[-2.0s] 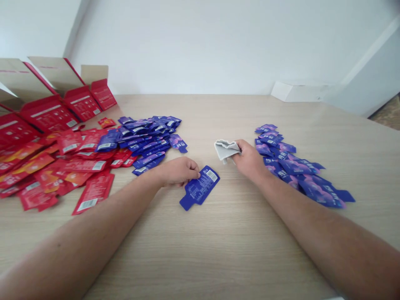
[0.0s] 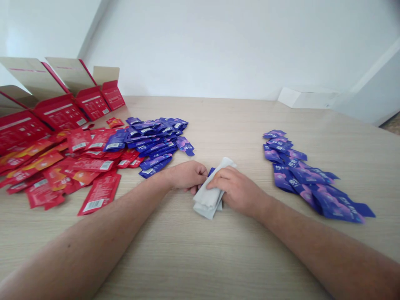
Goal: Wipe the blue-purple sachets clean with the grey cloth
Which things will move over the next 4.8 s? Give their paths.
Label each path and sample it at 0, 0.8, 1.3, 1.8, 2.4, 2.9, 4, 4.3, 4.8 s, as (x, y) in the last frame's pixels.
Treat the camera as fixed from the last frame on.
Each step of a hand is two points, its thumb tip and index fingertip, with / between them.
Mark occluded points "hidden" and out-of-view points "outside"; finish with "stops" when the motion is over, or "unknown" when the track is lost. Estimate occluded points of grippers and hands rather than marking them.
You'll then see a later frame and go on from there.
folded grey cloth: (212, 191) (211, 193) (209, 196) (213, 190) (212, 190) (209, 199) (209, 200) (209, 201) (212, 192)

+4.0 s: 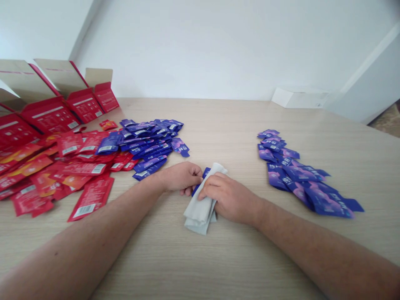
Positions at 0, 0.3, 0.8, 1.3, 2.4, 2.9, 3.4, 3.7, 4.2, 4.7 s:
folded grey cloth: (203, 202) (203, 203) (206, 193) (206, 195) (209, 186) (200, 207) (209, 186) (206, 191) (203, 194) (199, 204)
blue-purple sachet: (201, 181) (201, 181) (206, 174) (205, 175) (195, 204) (201, 182) (200, 195) (206, 172) (207, 172) (202, 178)
right hand: (215, 197)/(202, 197) (215, 198)/(202, 198) (216, 195)/(203, 193) (217, 192)/(205, 191) (217, 189)/(206, 186) (211, 201)/(202, 201) (218, 189)/(206, 187) (217, 190)/(205, 188) (211, 196)/(200, 194) (210, 198)/(200, 197)

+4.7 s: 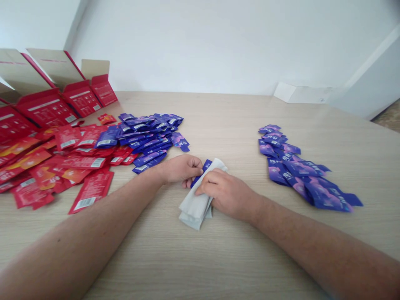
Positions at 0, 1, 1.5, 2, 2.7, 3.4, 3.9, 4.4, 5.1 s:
folded grey cloth: (199, 197) (202, 192) (205, 185) (203, 190) (203, 191) (202, 189) (247, 138) (232, 153) (211, 176)
blue-purple sachet: (201, 172) (204, 169) (207, 166) (206, 167) (205, 169) (206, 166) (222, 168) (209, 185) (202, 192)
left hand: (205, 173)/(201, 177) (205, 174)/(201, 177) (206, 173)/(201, 176) (206, 174)/(201, 177) (206, 174)/(202, 177) (207, 174)/(201, 177) (208, 166)/(210, 166) (210, 178)/(206, 179) (203, 176)/(203, 179)
right hand: (210, 192)/(200, 191) (213, 188)/(203, 186) (215, 185)/(204, 182) (214, 186)/(203, 184) (214, 187)/(203, 185) (215, 187)/(203, 184) (242, 140)/(244, 133) unknown

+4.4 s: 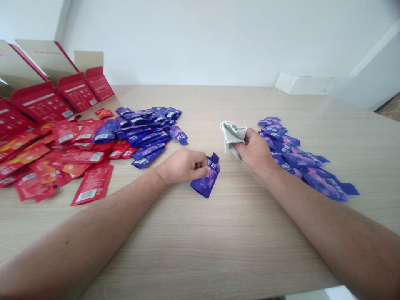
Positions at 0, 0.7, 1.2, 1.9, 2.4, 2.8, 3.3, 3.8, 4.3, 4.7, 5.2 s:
folded grey cloth: (230, 145) (208, 168) (205, 174) (205, 173) (202, 178) (206, 175) (206, 172) (210, 166) (211, 163) stops
blue-purple sachet: (206, 177) (200, 183) (203, 176) (203, 176) (205, 159) (198, 169) (195, 173) (198, 182) stops

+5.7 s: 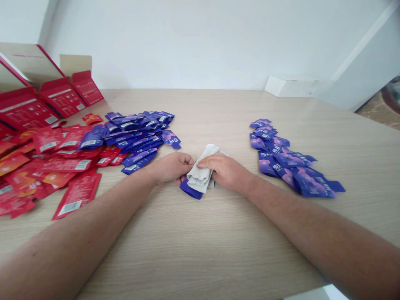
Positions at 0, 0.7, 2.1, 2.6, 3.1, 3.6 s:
folded grey cloth: (202, 170) (198, 177) (188, 188) (194, 183) (205, 165) (197, 182)
blue-purple sachet: (191, 187) (196, 173) (196, 162) (199, 161) (195, 182) (194, 166)
left hand: (198, 171)/(196, 173) (196, 169)/(194, 171) (195, 170)/(194, 172) (195, 169)/(193, 171) (198, 171)/(194, 173) (194, 164)/(190, 165)
right hand: (210, 171)/(196, 167) (209, 175)/(198, 172) (199, 184)/(185, 183) (205, 179)/(191, 178) (214, 162)/(203, 159) (209, 179)/(197, 174)

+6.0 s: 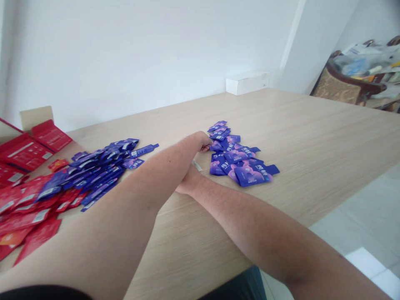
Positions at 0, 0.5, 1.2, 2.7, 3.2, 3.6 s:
folded grey cloth: (196, 167) (162, 184) (166, 167) (130, 218) (137, 204) (138, 206)
blue-purple sachet: (216, 146) (165, 143) (97, 215) (103, 210) stops
left hand: (215, 144)/(212, 146) (172, 143)/(166, 144) (133, 197)/(127, 203) (137, 200)/(136, 205) stops
right hand: (167, 174)/(161, 168) (169, 180)/(163, 176) (173, 166)/(170, 163) (140, 212)/(125, 219) (144, 205)/(130, 209) (148, 203)/(131, 209)

